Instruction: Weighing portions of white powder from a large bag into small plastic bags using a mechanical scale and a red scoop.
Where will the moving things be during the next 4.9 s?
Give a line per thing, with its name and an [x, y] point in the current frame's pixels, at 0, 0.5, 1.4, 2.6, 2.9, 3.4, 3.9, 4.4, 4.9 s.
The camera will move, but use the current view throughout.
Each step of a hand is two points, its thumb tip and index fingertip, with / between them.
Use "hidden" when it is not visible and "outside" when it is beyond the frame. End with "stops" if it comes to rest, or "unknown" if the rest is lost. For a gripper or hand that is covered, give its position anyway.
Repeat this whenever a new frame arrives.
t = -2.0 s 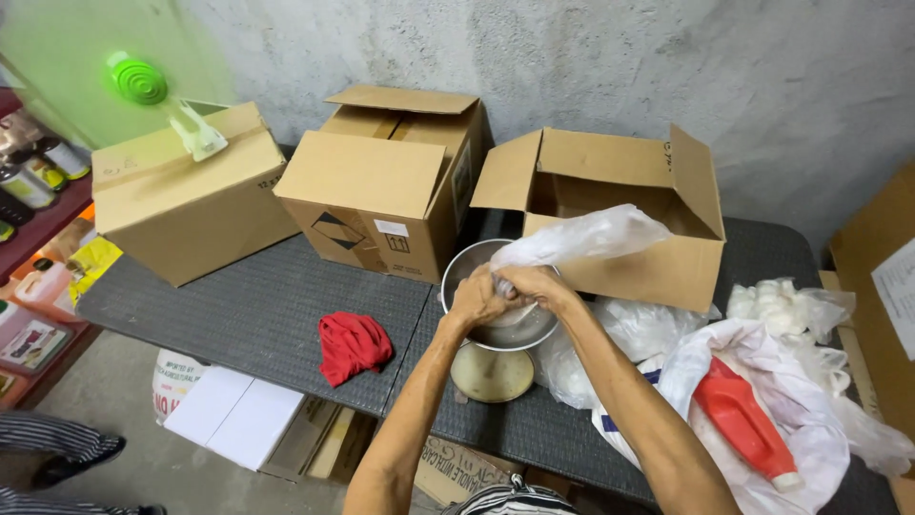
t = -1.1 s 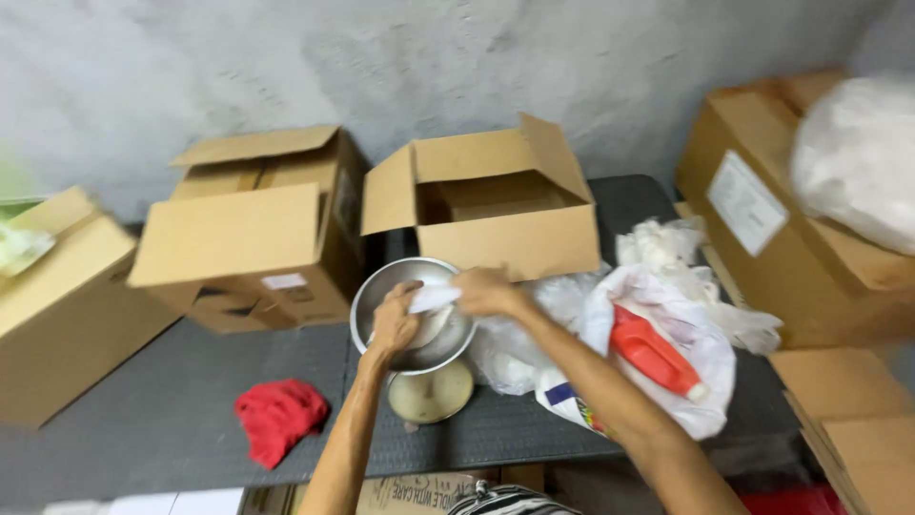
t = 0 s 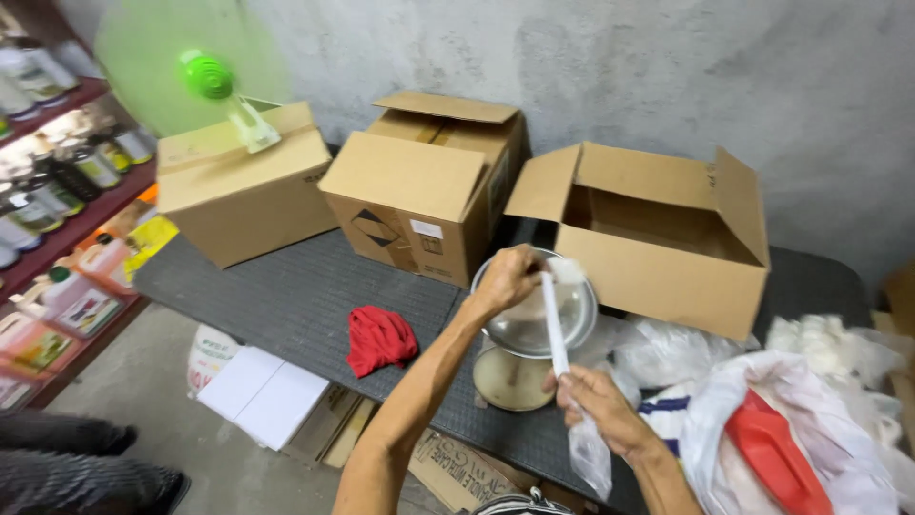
small clear plastic bag of white powder: [555, 308] [571, 340] [553, 298] [564, 291] [549, 293] [544, 290] [548, 301] [554, 300] [552, 319]
left hand: [547, 277]/[546, 270] [582, 305]/[579, 297] [531, 293]/[535, 301] [538, 302]/[537, 296] [537, 309]/[547, 310] [541, 309]/[538, 302] [529, 304]/[533, 304] [548, 321]/[544, 309] [543, 311]/[541, 305]
right hand: [563, 379]/[549, 392] [599, 285]/[585, 290] [542, 320]/[543, 303] [549, 303]/[553, 300] [551, 302]/[550, 297] [546, 302]/[545, 299] [542, 320]/[545, 318] [545, 301]/[552, 295] [562, 301]/[567, 296]

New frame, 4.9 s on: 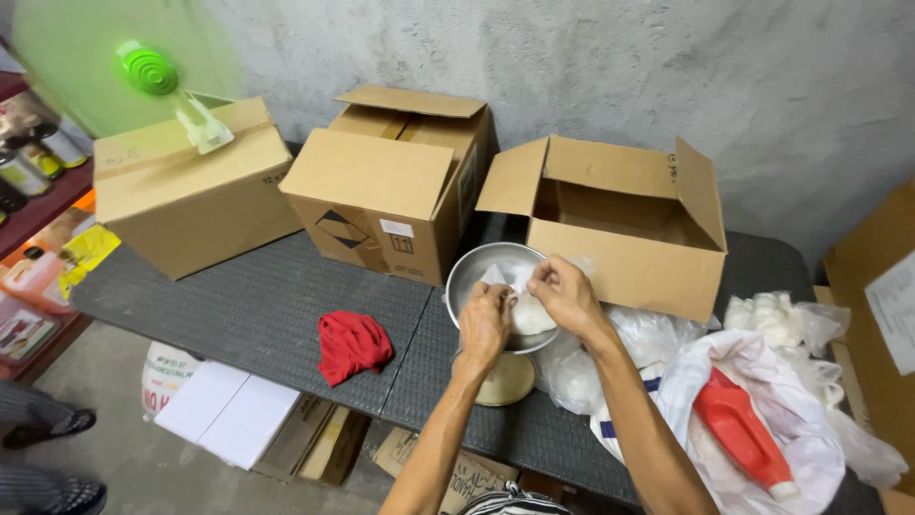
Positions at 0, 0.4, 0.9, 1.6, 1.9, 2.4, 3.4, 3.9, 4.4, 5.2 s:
small clear plastic bag of white powder: [520, 303] [514, 297] [623, 311] [831, 311] [780, 287] [721, 288] stops
small clear plastic bag: hidden hidden hidden hidden hidden [589, 359] [573, 391] [579, 384] [591, 386] [603, 382]
left hand: [512, 296]/[510, 290] [504, 289]/[498, 277] [646, 303]/[655, 293] [754, 379]/[750, 354] [736, 365]/[739, 348] [603, 380]/[581, 365] [584, 427]/[592, 421] [567, 409]/[557, 390] [566, 402]/[560, 391] [565, 384]/[567, 379]
right hand: [529, 284]/[534, 279] [543, 304]/[548, 284] [645, 327]/[648, 309] [860, 298]/[861, 299] [797, 278]/[803, 275] [761, 298]/[754, 290] [596, 385]/[595, 384] [600, 379]/[597, 374] [624, 376]/[634, 367] [639, 387]/[644, 364]

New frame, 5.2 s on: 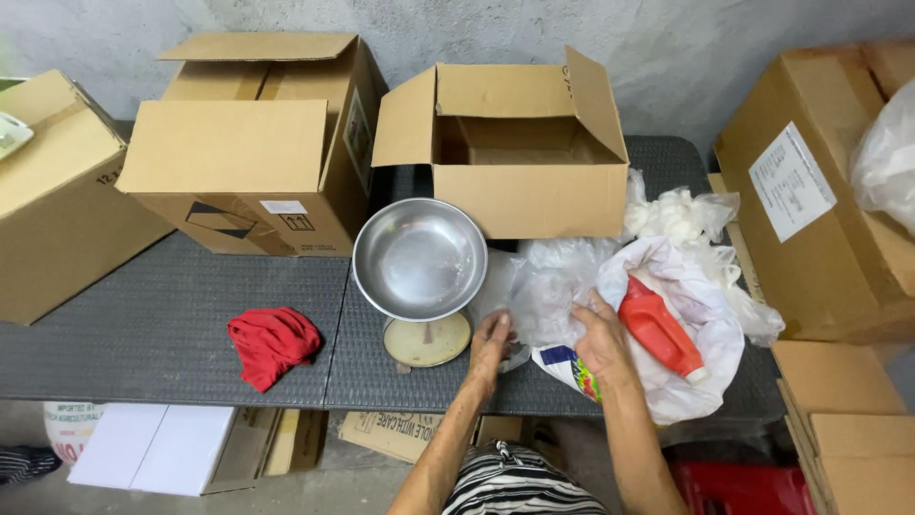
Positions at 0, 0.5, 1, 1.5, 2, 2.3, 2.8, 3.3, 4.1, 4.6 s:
small clear plastic bag: [540, 308] [511, 337] [502, 343] [524, 378] [546, 380] [559, 376] [542, 393] [528, 338] [544, 311] [537, 303]
left hand: [505, 319]/[507, 312] [487, 333]/[497, 339] [491, 348]/[470, 331] [490, 385]/[502, 380] [504, 363]/[521, 359] [556, 403]/[547, 382] [497, 381]/[511, 371] [517, 353]/[516, 342] [522, 326]/[518, 313] [495, 296]/[509, 291]
right hand: [574, 306]/[576, 282] [560, 340]/[560, 338] [522, 353]/[522, 345] [573, 390]/[559, 377] [577, 415]/[570, 407] [589, 362]/[567, 359] [586, 404]/[572, 395] [560, 305]/[544, 303] [583, 275]/[566, 274] [555, 303]/[560, 280]

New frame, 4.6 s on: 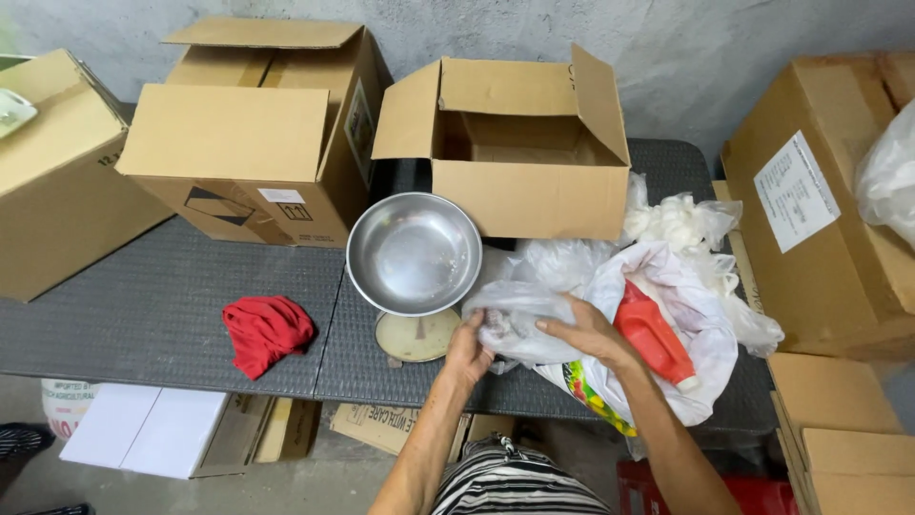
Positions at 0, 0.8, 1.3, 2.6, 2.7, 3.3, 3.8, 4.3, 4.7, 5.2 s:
small clear plastic bag: [522, 320] [525, 319] [557, 320] [411, 236] [407, 241] [409, 247] [409, 250] [409, 252] [467, 267] [425, 265]
red plastic scoop: [652, 335] [652, 335] [652, 335] [652, 335] [652, 335] [652, 335] [652, 335] [652, 335] [652, 335] [633, 321]
left hand: [480, 310]/[495, 305] [490, 292]/[501, 286] [522, 326]/[528, 321] [357, 267]/[360, 225] [354, 262]/[350, 221] [376, 261]/[376, 219] [365, 252]/[371, 225] [383, 254]/[383, 237] [436, 275]/[434, 241] [395, 265]/[391, 255]
right hand: [539, 323]/[546, 298] [558, 323]/[555, 293] [617, 288]/[601, 269] [453, 235]/[423, 192] [454, 241]/[422, 199] [426, 241]/[404, 213] [428, 227]/[419, 215] [429, 270]/[414, 263] [521, 323]/[515, 309] [617, 331]/[628, 313]

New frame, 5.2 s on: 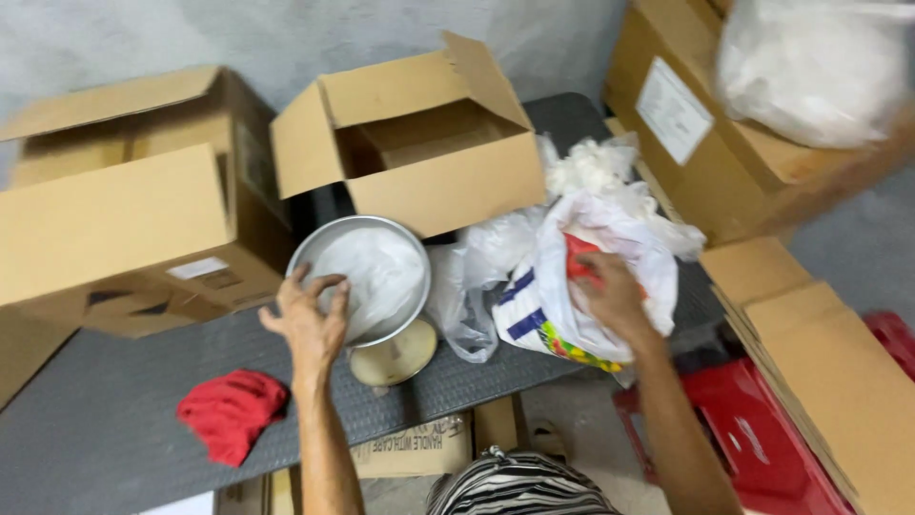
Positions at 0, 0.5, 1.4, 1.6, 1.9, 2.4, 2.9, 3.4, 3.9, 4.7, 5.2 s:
small clear plastic bag: [372, 278] [372, 278] [372, 278] [372, 278] [372, 278] [400, 266] [386, 258] [432, 244] [560, 246] [582, 234] [411, 224]
red plastic scoop: [589, 266] [604, 269] [635, 288] [631, 281] [616, 277] [633, 283] [652, 284] [681, 278] [781, 270] [694, 273] [487, 244]
left hand: [347, 290]/[340, 281] [378, 286]/[367, 267] [607, 297]/[558, 260] [598, 311]/[556, 272] [604, 311]/[556, 275] [469, 296]/[436, 269] [388, 245]/[382, 260] [467, 222]/[460, 223] [589, 207]/[582, 216] [630, 209]/[630, 213] [398, 201]/[395, 197]
right hand: [577, 280]/[581, 260] [611, 278]/[628, 256] [634, 299]/[646, 287] [633, 290]/[638, 277] [621, 287]/[623, 270] [634, 291]/[640, 276] [657, 293]/[670, 281] [690, 297]/[703, 285] [800, 287]/[806, 279] [707, 281]/[713, 269] [507, 244]/[514, 224]

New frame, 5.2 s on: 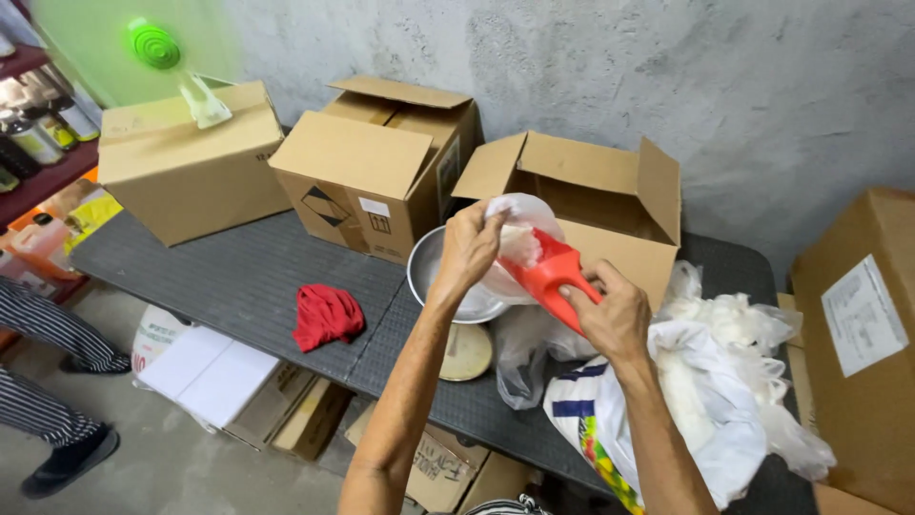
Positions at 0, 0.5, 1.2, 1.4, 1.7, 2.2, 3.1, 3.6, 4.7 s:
small clear plastic bag: [512, 255] [451, 246] [453, 259] [451, 257] [457, 262] [452, 260] [450, 260] [450, 262] [494, 264]
red plastic scoop: [549, 275] [477, 235] [466, 228] [458, 237] [482, 242] [467, 239] [473, 240] [470, 244] [736, 430]
left hand: [504, 208]/[505, 209] [418, 205]/[432, 212] [420, 220]/[430, 225] [421, 211]/[436, 217] [424, 217]/[439, 224] [419, 228]/[432, 231] [426, 236]/[433, 236] [424, 249]/[431, 246] [481, 283]/[451, 228]
right hand: [567, 290]/[582, 279] [489, 238]/[500, 225] [484, 224]/[482, 224] [480, 229]/[471, 227] [496, 237]/[490, 229] [482, 228]/[481, 231] [487, 232]/[482, 233] [493, 240]/[483, 238] [750, 444]/[768, 428]

